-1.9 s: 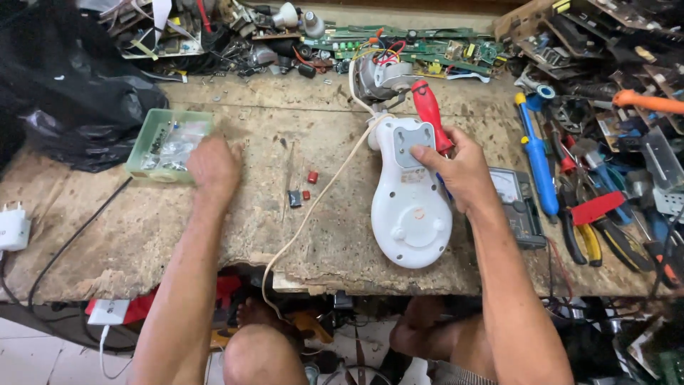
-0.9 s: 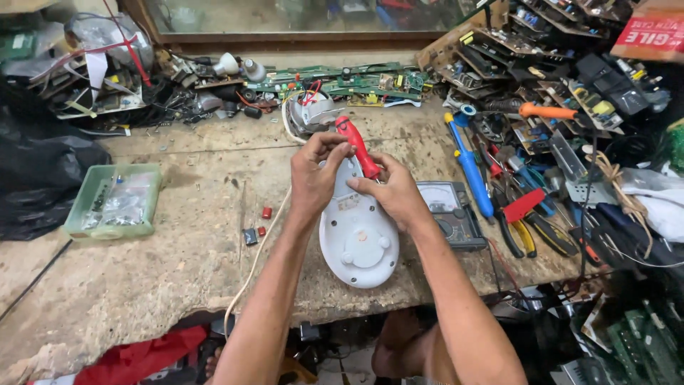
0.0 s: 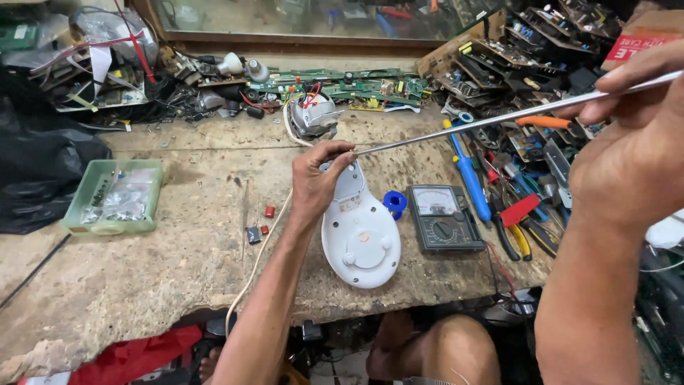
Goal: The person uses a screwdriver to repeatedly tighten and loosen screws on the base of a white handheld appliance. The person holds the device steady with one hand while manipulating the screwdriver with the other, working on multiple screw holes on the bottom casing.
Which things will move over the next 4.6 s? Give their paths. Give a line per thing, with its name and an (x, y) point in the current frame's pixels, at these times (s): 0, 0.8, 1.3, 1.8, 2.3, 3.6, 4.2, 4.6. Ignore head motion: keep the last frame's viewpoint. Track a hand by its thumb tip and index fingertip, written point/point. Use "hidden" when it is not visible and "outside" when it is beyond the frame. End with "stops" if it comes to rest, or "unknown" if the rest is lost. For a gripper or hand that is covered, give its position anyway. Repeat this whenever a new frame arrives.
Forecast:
long red-handled screwdriver: (540, 109) (528, 106) (529, 89) (537, 95) (507, 88) (450, 68) (458, 73) (470, 72)
small metal screw: (354, 154) (353, 148) (353, 153) (360, 140) (343, 148) (326, 148) stops
left hand: (353, 155)/(352, 144) (355, 156)/(353, 147) (356, 159)/(353, 149) (354, 168)/(329, 137) (359, 175)/(309, 143) (357, 175)/(301, 145) (358, 177)/(305, 158) (349, 178)/(302, 161)
right hand: outside/(623, 75) (674, 65)/(613, 71) (563, 61)/(551, 69) (589, 66)/(570, 73) (511, 69)/(504, 71) (451, 43)/(450, 53) (414, 81)/(421, 86) (407, 96)/(419, 91)

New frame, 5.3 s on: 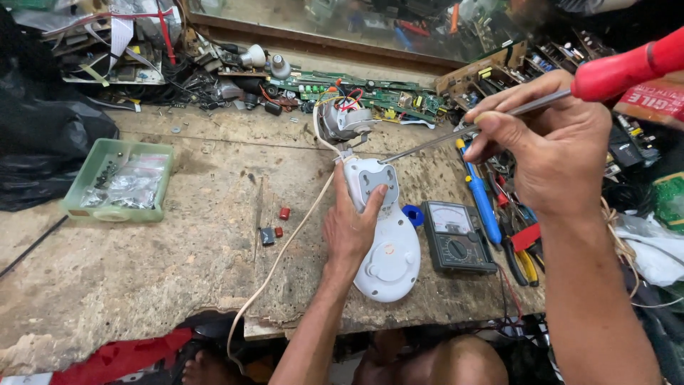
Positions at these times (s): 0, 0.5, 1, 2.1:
long red-handled screwdriver: (550, 98) (547, 94) (568, 93) (554, 117)
left hand: (380, 189)/(336, 166) (385, 191)/(357, 193) (383, 192)/(375, 194) (384, 196)/(381, 197)
right hand: (478, 116)/(503, 112) (561, 73)/(553, 42) (676, 81)/(554, 71) (638, 94)/(658, 35)

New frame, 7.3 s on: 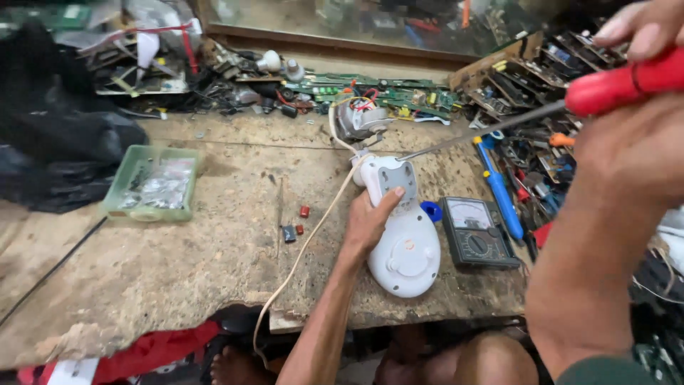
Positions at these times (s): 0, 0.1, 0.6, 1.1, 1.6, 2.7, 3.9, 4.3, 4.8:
white fan base with attached motor and cord: (401, 225) (400, 223) (396, 228) (400, 213) (405, 221) (415, 221) stops
long red-handled screwdriver: (556, 107) (553, 114) (389, 95) (335, 112) (417, 95) (598, 167) (600, 170) (598, 168) (576, 134)
small metal screw: hidden hidden hidden (230, 169) (246, 161) (401, 192) stops
left hand: (399, 191)/(398, 194) (400, 187)/(399, 192) (396, 193)/(383, 203) (401, 192)/(384, 197) (393, 189)/(373, 186) (388, 198)/(370, 185) (392, 200)/(390, 178) stops
right hand: outside/(665, 51) (554, 80)/(577, 41) (342, 99)/(331, 115) (305, 113)/(295, 129) (389, 92)/(371, 109) (676, 139)/(629, 159) (669, 144)/(623, 162) (660, 141)/(629, 161) (635, 93)/(614, 116)

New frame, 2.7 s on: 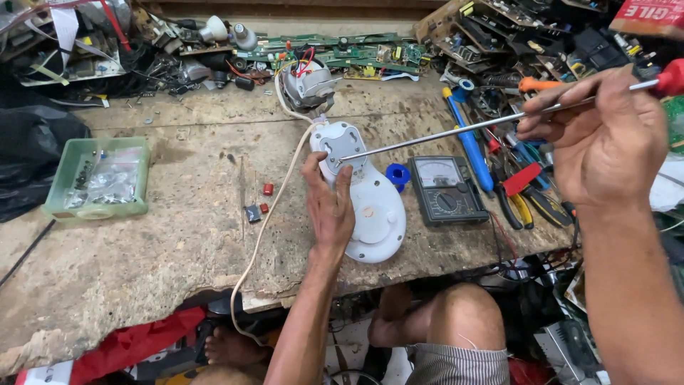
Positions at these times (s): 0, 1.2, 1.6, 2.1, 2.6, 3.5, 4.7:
long red-handled screwdriver: (540, 111) (543, 114) (541, 113) (520, 79) (473, 64) (502, 57) (485, 35)
small metal screw: (339, 161) (347, 163) (348, 163) (349, 164) (350, 165) (309, 122) (302, 135)
left hand: (343, 169)/(324, 157) (349, 170)/(344, 148) (348, 170)/(344, 149) (349, 172)/(346, 150) (350, 173)/(345, 150) (363, 173)/(317, 145) (365, 173)/(319, 143)
right hand: (611, 71)/(569, 99) (607, 78)/(565, 103) (599, 76)/(571, 101) (575, 25)/(555, 54) (521, 15)/(511, 19) (512, 34)/(510, 34) (405, 57)/(414, 63)

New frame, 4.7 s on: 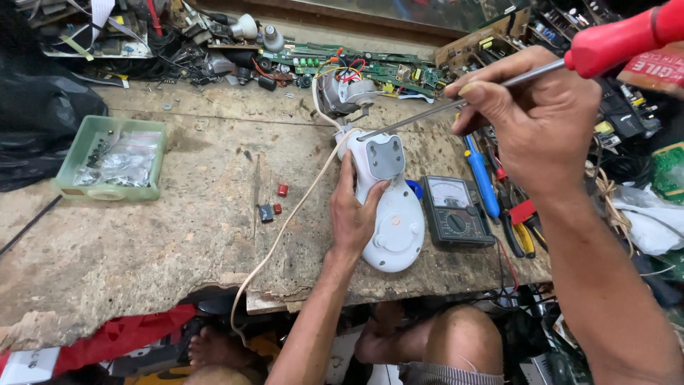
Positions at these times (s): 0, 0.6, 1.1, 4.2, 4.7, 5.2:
long red-handled screwdriver: (547, 68) (547, 65) (559, 63) hidden hidden (510, 68)
left hand: (385, 185)/(343, 150) (386, 183)/(367, 169) (387, 182)/(368, 171) (394, 190)/(381, 168) (381, 159)/(390, 166) (377, 171)/(392, 168)
right hand: (465, 78)/(471, 85) (467, 86)/(481, 82) (483, 76)/(515, 75) unknown

